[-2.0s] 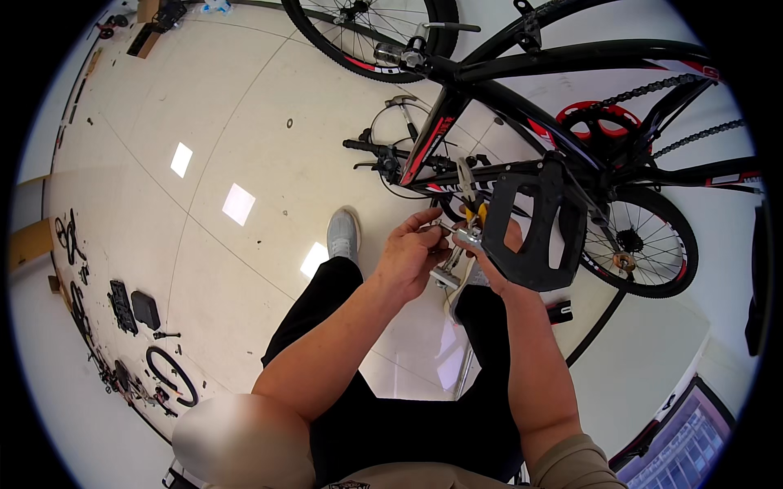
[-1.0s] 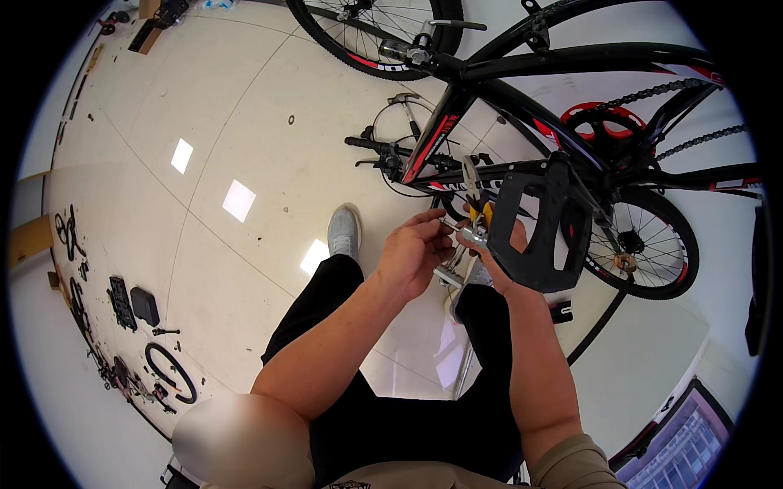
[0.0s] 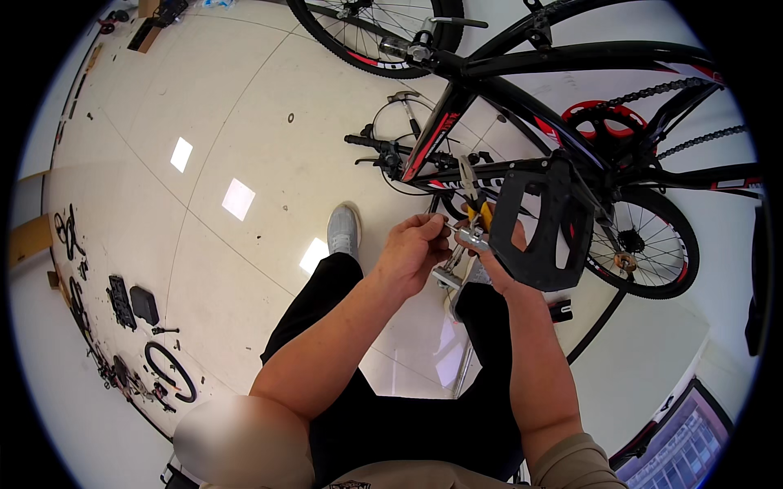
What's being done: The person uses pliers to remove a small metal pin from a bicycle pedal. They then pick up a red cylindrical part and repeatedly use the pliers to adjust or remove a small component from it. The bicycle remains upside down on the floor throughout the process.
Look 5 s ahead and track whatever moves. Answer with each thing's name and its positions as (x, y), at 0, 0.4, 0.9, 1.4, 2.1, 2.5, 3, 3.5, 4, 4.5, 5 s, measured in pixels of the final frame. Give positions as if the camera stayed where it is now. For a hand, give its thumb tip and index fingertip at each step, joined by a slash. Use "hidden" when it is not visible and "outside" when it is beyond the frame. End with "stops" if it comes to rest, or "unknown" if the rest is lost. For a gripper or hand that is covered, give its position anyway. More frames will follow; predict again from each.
yellow-handled pliers: (473, 199) (472, 201) (470, 201) (470, 201) (474, 188) (468, 211) (463, 215) (458, 187) (460, 186) (476, 182) (496, 182)
silver brake caliper: (458, 257) (458, 258) (457, 258) (457, 258) (451, 254) (428, 267) (422, 268) (439, 259) (439, 260) (455, 251) (469, 229)
left hand: (441, 212)/(442, 220) (440, 213)/(442, 217) (443, 216)/(441, 225) (447, 217)/(445, 221) (448, 222)/(453, 225) (431, 216)/(440, 219) (428, 219)/(435, 222) (439, 214)/(439, 224) (437, 217)/(438, 218) (457, 221)/(451, 215) (475, 232)/(461, 217)
right hand: (456, 230)/(464, 208) (455, 232)/(464, 209) (455, 232)/(462, 209) (455, 234)/(463, 210) (460, 232)/(470, 217) (445, 230)/(457, 213) (446, 232)/(456, 217) (458, 225)/(460, 223) (458, 230)/(459, 223) (470, 226)/(472, 214) (472, 222)/(477, 207)

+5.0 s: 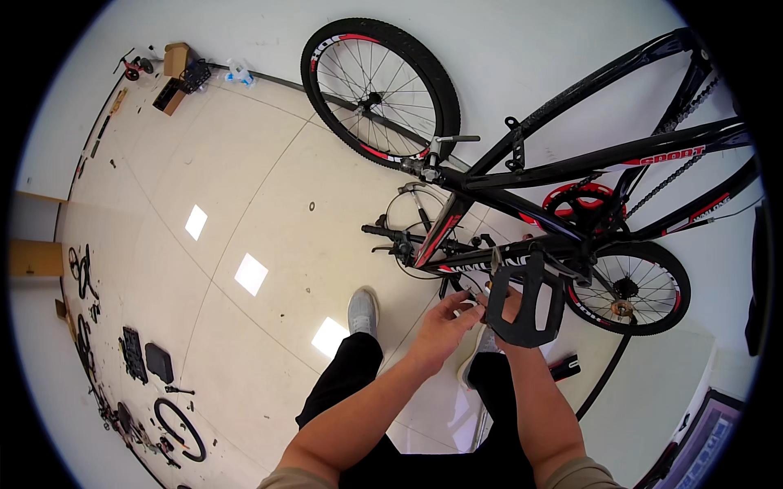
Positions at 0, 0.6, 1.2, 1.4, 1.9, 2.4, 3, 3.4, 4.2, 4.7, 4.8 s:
yellow-handled pliers: (495, 263) (497, 280) (491, 263) (491, 265) (505, 285) (494, 276) hidden hidden (506, 279) (475, 302) (472, 302)
silver brake caliper: (475, 306) (466, 322) (466, 320) (468, 320) (472, 322) (481, 341) (495, 307) (523, 283) (488, 304) (453, 329) (447, 335)
left hand: (480, 308)/(468, 296) (479, 330)/(478, 301) (482, 326)/(473, 302) (484, 329)/(475, 303) (482, 331)/(479, 314) (495, 361)/(493, 328) (372, 403)/(383, 373) (347, 394)/(362, 362) (351, 391)/(384, 355) (422, 317)/(424, 309) (432, 305)/(429, 296)
right hand: (477, 300)/(480, 286) (480, 314)/(479, 296) (472, 314)/(476, 299) (474, 316)/(475, 302) (476, 313)/(481, 295) (481, 305)/(486, 296) (496, 293)/(499, 289) (530, 269)/(528, 272) (486, 292)/(490, 290) (474, 313)/(467, 312) (462, 322)/(460, 317)

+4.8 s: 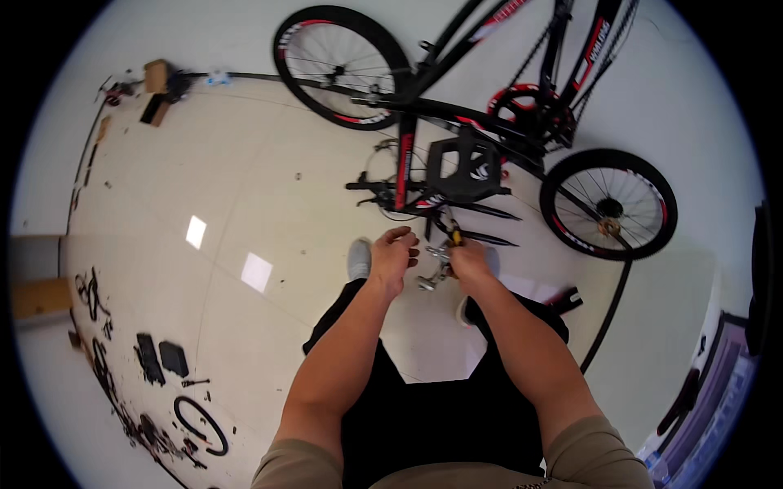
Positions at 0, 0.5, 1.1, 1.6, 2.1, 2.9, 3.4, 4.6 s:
yellow-handled pliers: (454, 232) (444, 255) (441, 256) (443, 249) stops
silver brake caliper: (436, 268) (420, 257) (413, 257) (416, 251) stops
left hand: (413, 233)/(410, 229) (420, 225)/(420, 222) (410, 222)/(411, 221) (416, 221)/(413, 220) (419, 221)/(413, 216) (417, 221)/(412, 215) (420, 221)/(425, 217) (413, 211)/(422, 212)
right hand: (448, 252)/(445, 250) (437, 241)/(438, 231) (437, 239)/(440, 230) (440, 222)/(441, 223) (443, 214)/(443, 223) stops

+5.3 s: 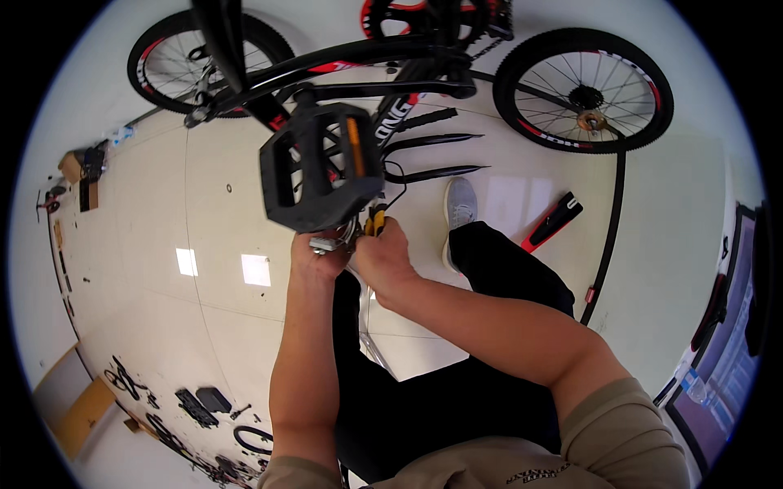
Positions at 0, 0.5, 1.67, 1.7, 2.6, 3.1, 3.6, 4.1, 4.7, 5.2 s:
yellow-handled pliers: (376, 219) (375, 210) (370, 249) (368, 248) (380, 219) (384, 216) (411, 222) (431, 191) (451, 211) (437, 235)
silver brake caliper: (339, 237) (332, 218) (354, 242) (352, 241) (341, 250) (347, 246) hidden hidden (422, 212) (422, 212)
short piece of metal cable: hidden hidden hidden hidden hidden hidden hidden (341, 218) (333, 218) (325, 218)
left hand: (325, 206)/(336, 193) (326, 200)/(338, 192) (330, 204)/(340, 199) (329, 203)/(340, 197) (328, 210)/(337, 204) (338, 213)/(347, 202) (348, 202)/(346, 193) (315, 197)/(322, 187) (304, 194)/(312, 185) (295, 195)/(304, 187)
right hand: (366, 242)/(367, 228) (359, 240)/(362, 231) (358, 224)/(363, 222) (358, 224)/(363, 222) (353, 229)/(355, 232) (358, 230)/(360, 231) (402, 201)/(401, 203) (424, 167)/(425, 169) (442, 203)/(441, 205) (436, 240)/(431, 239)

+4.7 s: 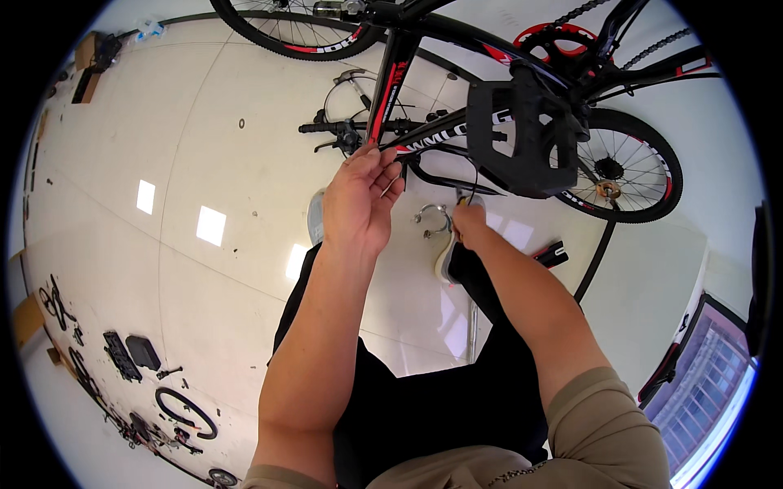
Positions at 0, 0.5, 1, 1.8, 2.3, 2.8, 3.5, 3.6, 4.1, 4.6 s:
yellow-handled pliers: (459, 224) (435, 243) (436, 236) (450, 196) (452, 205) (403, 236) (425, 244) (436, 246) (451, 234) (453, 228)
silver brake caliper: (434, 220) (434, 220) (434, 220) (448, 184) (440, 204) (446, 208) stops
left hand: (372, 151)/(377, 146) (366, 147)/(371, 144) (370, 149)/(375, 145) (367, 141)/(372, 137) (367, 143)/(374, 141) (368, 145)/(374, 140) (363, 140)/(369, 138) stops
right hand: (453, 213)/(451, 215) (432, 247)/(427, 244) (434, 237)/(429, 232) (445, 202)/(450, 191) (450, 217)/(459, 201) (403, 259)/(402, 230) (421, 249)/(419, 242) (433, 249)/(430, 245) (448, 243)/(446, 231) (453, 233)/(448, 225)

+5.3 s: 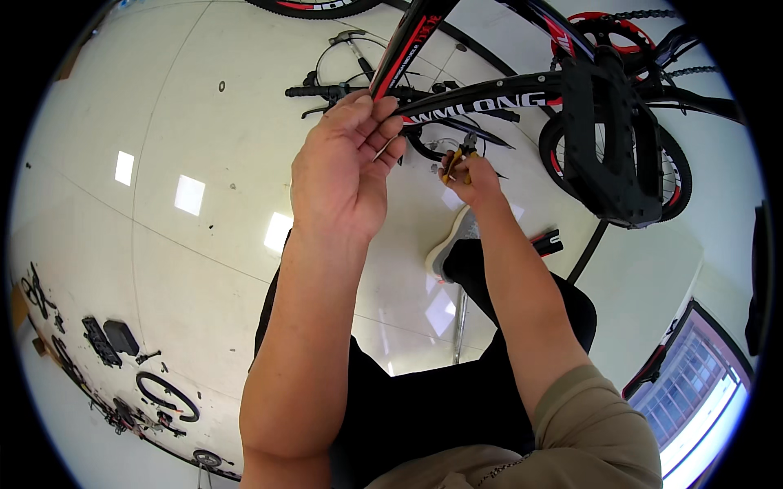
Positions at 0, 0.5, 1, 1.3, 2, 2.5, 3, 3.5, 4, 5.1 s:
yellow-handled pliers: (460, 155) (416, 231) (497, 306) (598, 347) (582, 362) (593, 357) (590, 357) (593, 363) (590, 361) (581, 339)
left hand: (362, 99)/(369, 96) (343, 96)/(349, 92) (338, 219)/(338, 197) (340, 290)/(343, 260) (270, 406)/(256, 371) (264, 453)/(229, 435) (261, 449)/(230, 433) (254, 448)/(231, 431) (257, 451)/(234, 435) outside
right hand: (456, 168)/(454, 152) (410, 232)/(406, 231) (480, 336)/(480, 303) (594, 355)/(599, 336) (586, 363)/(588, 349) (596, 359)/(599, 342) (594, 359)/(596, 343) (595, 367)/(596, 351) (588, 364)/(592, 349) (574, 351)/(577, 334)

